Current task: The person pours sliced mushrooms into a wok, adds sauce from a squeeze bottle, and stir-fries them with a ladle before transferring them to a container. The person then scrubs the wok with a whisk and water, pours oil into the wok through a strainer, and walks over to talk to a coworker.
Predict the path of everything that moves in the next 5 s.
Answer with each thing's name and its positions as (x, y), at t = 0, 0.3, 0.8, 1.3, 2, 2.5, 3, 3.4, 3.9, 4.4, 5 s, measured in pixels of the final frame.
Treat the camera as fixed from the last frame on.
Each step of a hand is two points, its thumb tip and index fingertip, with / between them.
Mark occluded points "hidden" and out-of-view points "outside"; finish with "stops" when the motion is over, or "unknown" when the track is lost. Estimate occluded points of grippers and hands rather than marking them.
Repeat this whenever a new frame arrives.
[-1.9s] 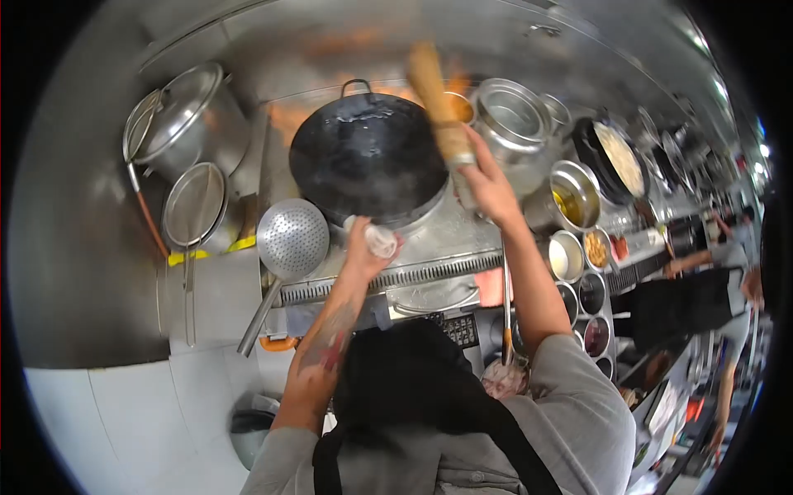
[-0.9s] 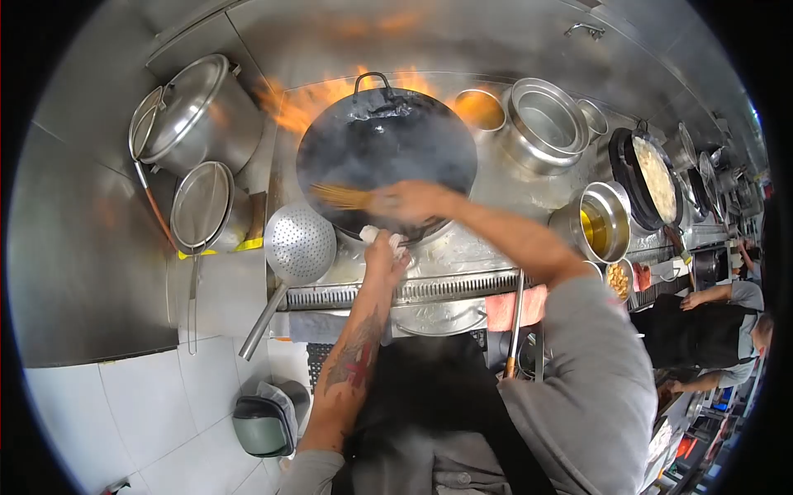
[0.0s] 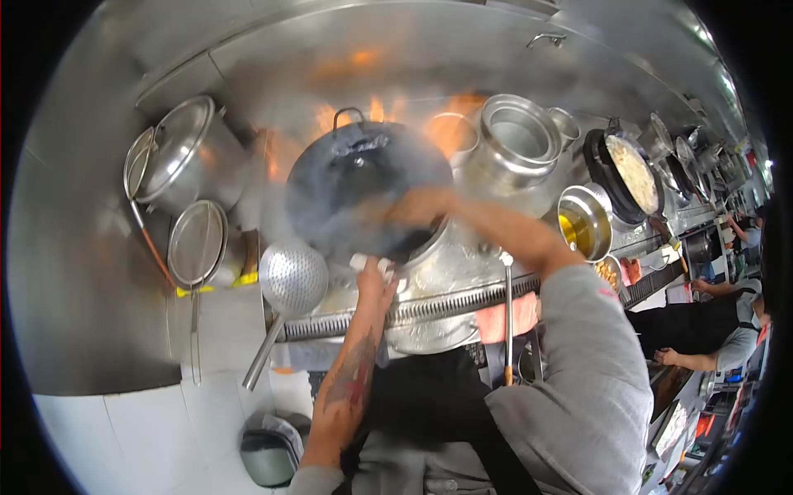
bamboo wok brush: (382, 212) (338, 205) (332, 226) (380, 238) (457, 128) (479, 291) stops
small white cloth: (374, 265) (371, 265) (374, 264) (369, 264) (350, 291) (323, 344) (325, 355) stops
long steel ladle: (508, 303) (508, 303) (508, 303) (508, 303) (508, 303) (503, 302) (546, 196) (540, 153) (545, 104) (511, 301) (509, 307)
fine mesh strainer: (197, 244) (197, 244) (197, 244) (197, 244) (197, 244) (197, 244) (197, 244) (197, 244) (197, 244) (197, 244) (230, 182)
left hand: (375, 257)/(386, 260) (378, 257)/(385, 259) (376, 256)/(384, 258) (376, 257)/(381, 259) (343, 287)/(354, 287) (327, 349)/(313, 354) (310, 352)/(297, 349) (278, 407)/(266, 407) (247, 378)/(238, 378) (181, 363)/(179, 360) (260, 347)/(274, 338)
right hand: (392, 210)/(385, 206) (370, 204)/(371, 205) (361, 223)/(363, 215) (399, 220)/(401, 211) (454, 147)/(466, 141) (490, 327)/(505, 311) (537, 244)/(534, 254) (540, 153)/(544, 152) (549, 160)/(549, 164) (495, 371)/(510, 358) (244, 373)/(245, 369)

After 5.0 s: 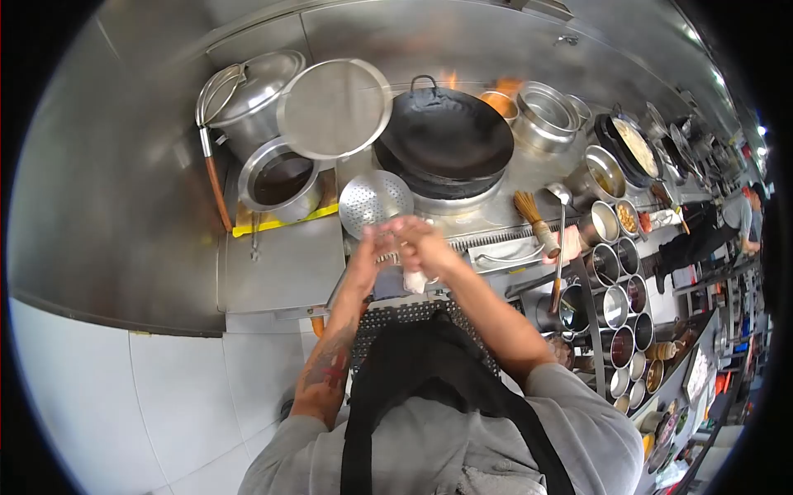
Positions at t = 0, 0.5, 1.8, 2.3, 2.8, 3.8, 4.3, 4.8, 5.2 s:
small white cloth: (415, 280) (414, 266) (264, 168) (307, 107) (334, 110) (377, 62) (392, 48) (408, 45) (413, 41)
fine mesh strainer: (335, 109) (461, 75) (378, 120) (396, 76) (533, 126) (568, 93) (498, 97) (513, 94) (534, 86)
steel oil pot: (281, 182) (281, 182) (307, 160) (343, 139) (359, 148) (389, 111) (403, 97) (412, 96) (412, 93)
left hand: (378, 237)/(384, 236) (422, 257)/(409, 258) (269, 160)/(268, 159) (314, 106)/(311, 107) (342, 112)/(337, 110) (384, 66)/(378, 64) (399, 51)/(392, 51) (413, 47)/(406, 48) (416, 46)/(409, 44)
right hand: (398, 226)/(389, 231) (482, 183)/(470, 188) (409, 157)/(414, 171) (464, 149)/(464, 167) (535, 188)/(531, 202) (589, 164)/(589, 171) (543, 166)/(542, 172) (536, 163)/(534, 170) (555, 158)/(552, 166)

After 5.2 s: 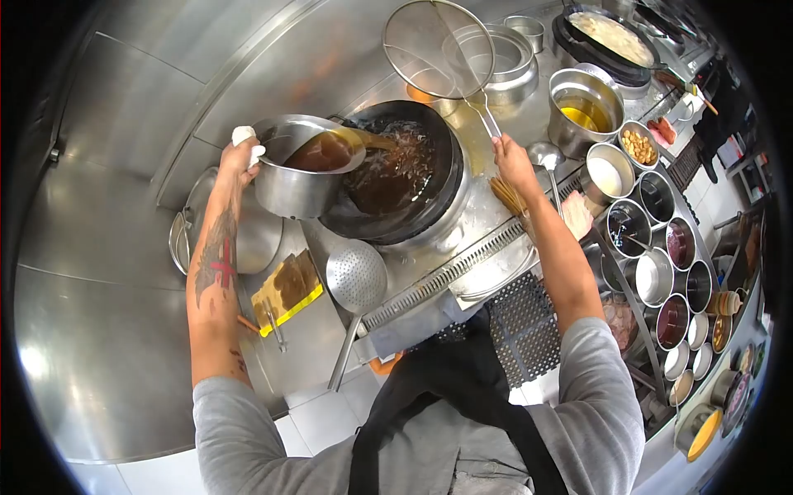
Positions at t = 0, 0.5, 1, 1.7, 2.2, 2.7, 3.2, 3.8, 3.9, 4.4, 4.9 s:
small white cloth: (248, 141) (232, 170) (214, 221) (253, 309) (263, 358) (416, 214) (406, 318) (407, 327) stops
long steel ladle: (554, 192) (554, 192) (554, 192) (554, 192) (554, 192) (554, 192) (560, 224) (528, 70) (522, 59) (522, 70) (564, 156)
fine mesh strainer: (439, 49) (452, 57) (438, 77) (261, 265) (259, 277) stops
steel oil pot: (304, 166) (286, 191) (273, 219) (274, 281) (281, 279) stops
left hand: (256, 139)/(253, 139) (241, 172)/(238, 166) (217, 225)/(215, 220) (246, 309)/(250, 307) (243, 361)/(257, 351) (410, 209)/(421, 209) (408, 317)/(399, 329) (398, 327)/(378, 331) (391, 339)/(375, 340) (428, 335)/(417, 334) (440, 285)/(429, 275)
right hand: (495, 139)/(499, 149) (502, 161)/(505, 169) (448, 205)/(447, 217) (277, 337)/(280, 340) (320, 352)/(331, 352) (570, 393)/(566, 393) (572, 307)/(575, 305) (543, 105)/(548, 119) (534, 87)/(538, 93) (544, 94)/(543, 96) (596, 227)/(600, 216)

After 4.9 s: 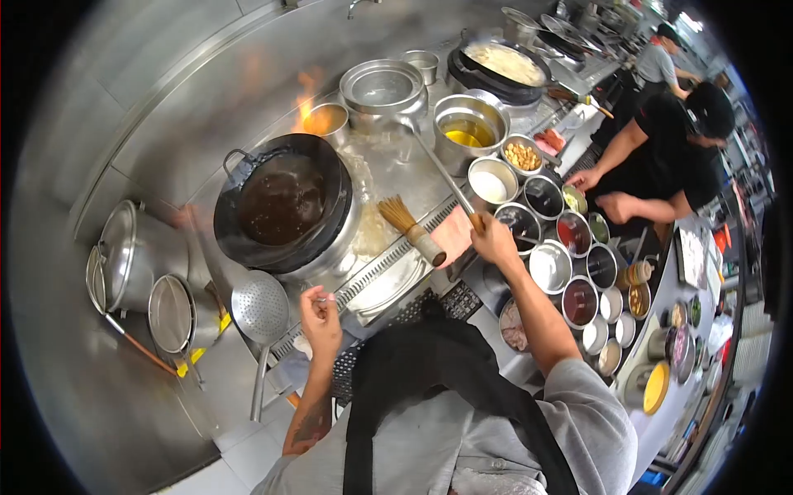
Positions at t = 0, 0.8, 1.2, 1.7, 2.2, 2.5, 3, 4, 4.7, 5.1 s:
long steel ladle: (440, 170) (445, 316) hidden hidden hidden hidden hidden hidden hidden hidden
left hand: (333, 297)/(322, 288) (402, 441)/(418, 425) outside outside outside outside outside outside outside outside
right hand: (476, 228)/(480, 218) (430, 478)/(439, 473) outside outside outside outside outside outside outside outside

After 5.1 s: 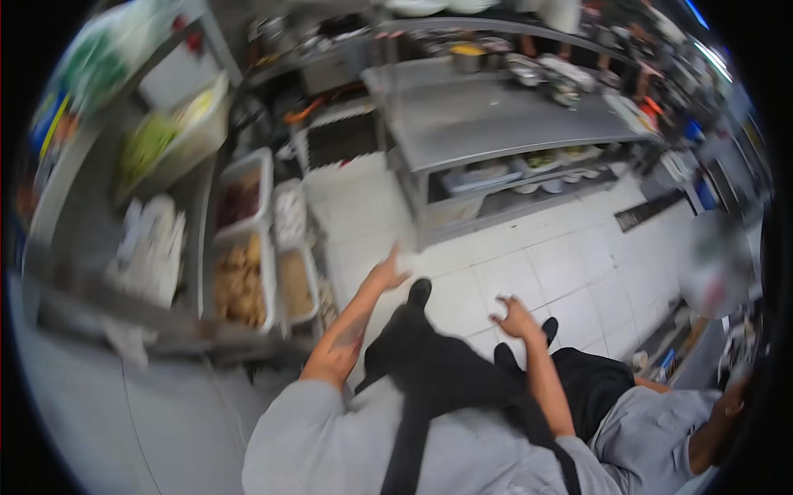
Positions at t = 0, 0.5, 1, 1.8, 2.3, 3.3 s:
left hand: (408, 277)/(391, 243) (429, 287)/(416, 256) (560, 148)/(556, 125) (529, 147)/(519, 132) (459, 175)/(452, 149) (482, 223)/(472, 214)
right hand: (489, 319)/(497, 299) (539, 343)/(547, 341) (573, 327)/(570, 329) (601, 251)/(599, 258) (518, 266)/(525, 265) (493, 239)/(503, 238)

